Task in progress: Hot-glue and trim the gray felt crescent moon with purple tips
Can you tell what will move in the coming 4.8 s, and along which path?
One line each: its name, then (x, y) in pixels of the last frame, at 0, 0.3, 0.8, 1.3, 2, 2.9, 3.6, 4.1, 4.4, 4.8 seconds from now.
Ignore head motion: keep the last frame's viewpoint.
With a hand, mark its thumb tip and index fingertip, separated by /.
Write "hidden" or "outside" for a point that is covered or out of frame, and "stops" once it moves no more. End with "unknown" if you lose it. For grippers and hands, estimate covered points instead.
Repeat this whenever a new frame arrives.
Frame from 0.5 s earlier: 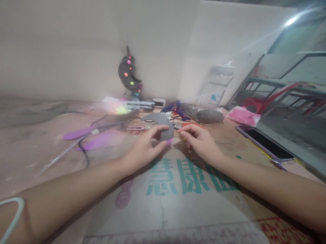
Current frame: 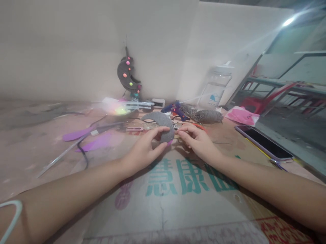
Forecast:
gray crescent moon with purple tip: (165, 125) (168, 125) (166, 124) (167, 125) (169, 125) (168, 125) (165, 124) (167, 125) (170, 126) (173, 125)
left hand: (167, 143)/(168, 131) (168, 147)/(172, 134) (167, 144)/(170, 132) (166, 145)/(171, 135) (166, 146)/(172, 136) (166, 146)/(172, 136) (165, 142)/(168, 131) (168, 144)/(169, 131) (170, 149)/(173, 134) (169, 142)/(167, 142)
right hand: (179, 132)/(178, 136) (175, 137)/(178, 142) (183, 128)/(184, 137) (177, 138)/(175, 140) (178, 139)/(176, 141) (176, 138)/(178, 140) (190, 122)/(193, 134) (173, 141)/(172, 142) (176, 134)/(180, 143) (179, 131)/(183, 138)

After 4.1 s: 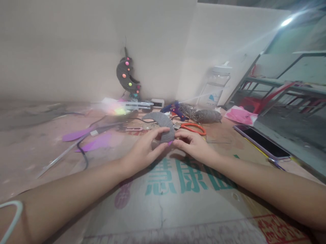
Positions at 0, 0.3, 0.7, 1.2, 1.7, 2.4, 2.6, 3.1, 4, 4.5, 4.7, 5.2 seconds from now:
gray crescent moon with purple tip: (166, 125) (168, 126) (172, 125) (174, 122) (174, 123) (175, 123) (173, 125) (164, 128) (163, 129) (161, 126) (162, 126) (160, 131)
left hand: (167, 144)/(168, 131) (169, 148)/(172, 133) (167, 142)/(166, 142) (152, 125)/(151, 139) (170, 145)/(167, 144) (157, 128)/(153, 140) (164, 134)/(165, 138) (164, 135)/(158, 145) (166, 138)/(159, 148) (163, 133)/(156, 144) (164, 134)/(158, 145) (166, 136)/(165, 127)
right hand: (172, 141)/(171, 142) (175, 134)/(179, 142) (178, 131)/(181, 138) (180, 129)/(182, 137) (180, 129)/(181, 136) (181, 128)/(182, 136) (179, 130)/(181, 137) (173, 139)/(174, 142) (173, 140)/(175, 146) (173, 139)/(173, 141) (172, 142)/(175, 144) (176, 146)/(177, 147)

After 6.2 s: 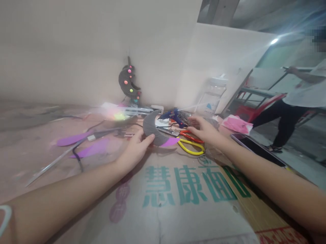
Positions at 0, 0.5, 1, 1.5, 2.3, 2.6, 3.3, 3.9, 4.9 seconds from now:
gray crescent moon with purple tip: (152, 130) (151, 129) (148, 129) stops
blue hot glue gun: (174, 115) (172, 115) (187, 115) (188, 145) (186, 149) (186, 149) (187, 147) (188, 145) hidden
left hand: (157, 136)/(156, 133) (157, 135)/(156, 134) (154, 133)/(152, 135) (154, 132)/(151, 134) stops
right hand: (188, 127)/(187, 119) (171, 123)/(172, 121) (183, 123)/(181, 123) (180, 149)/(180, 144) (179, 152)/(182, 148) (178, 152)/(185, 151) (180, 150)/(184, 149) (181, 148)/(182, 145) unknown

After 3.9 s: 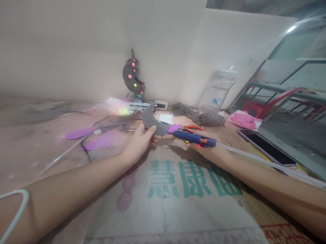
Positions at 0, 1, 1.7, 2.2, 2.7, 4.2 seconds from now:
blue hot glue gun: (195, 138) hidden hidden (201, 131) (199, 134) (175, 109)

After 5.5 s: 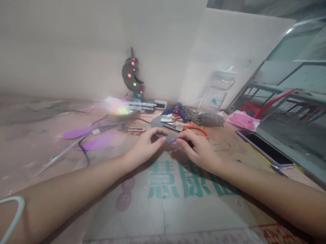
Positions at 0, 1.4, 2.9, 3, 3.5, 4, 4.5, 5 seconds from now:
gray crescent moon with purple tip: (162, 130) (160, 128) (162, 127) (161, 125) (163, 127) (163, 126) (167, 131) (174, 134)
left hand: (167, 139)/(167, 134) (170, 148)/(164, 139) (170, 143)/(169, 133) (170, 142)/(168, 133) (171, 145)/(170, 137) (168, 138)/(168, 135) (167, 141)/(172, 145) (168, 150)/(176, 151)
right hand: (178, 140)/(176, 142) (183, 142)/(186, 143) (181, 135)/(187, 138) (182, 136)/(187, 138) (182, 136)/(186, 138) (184, 133)/(180, 131) (192, 124)/(189, 126) (141, 131)/(135, 121)

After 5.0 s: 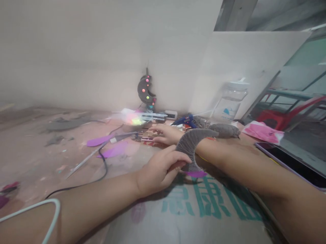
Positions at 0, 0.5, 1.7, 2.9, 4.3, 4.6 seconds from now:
gray crescent moon with purple tip: (187, 146) (177, 140) (177, 145) (178, 146) (178, 146) (182, 151)
small pink-handled thread snips: (148, 139) (176, 119) (194, 161) (192, 163) (199, 152) (192, 153)
left hand: (182, 163)/(190, 164) (177, 145)/(172, 124) (178, 147)/(174, 132) (179, 149)/(176, 133) (176, 147)/(179, 149) (183, 155)/(185, 152)
right hand: (153, 141)/(147, 131) (176, 120)/(175, 121) (202, 164)/(191, 155) (201, 166)/(190, 158) (204, 155)/(197, 145) (202, 161)/(193, 147)

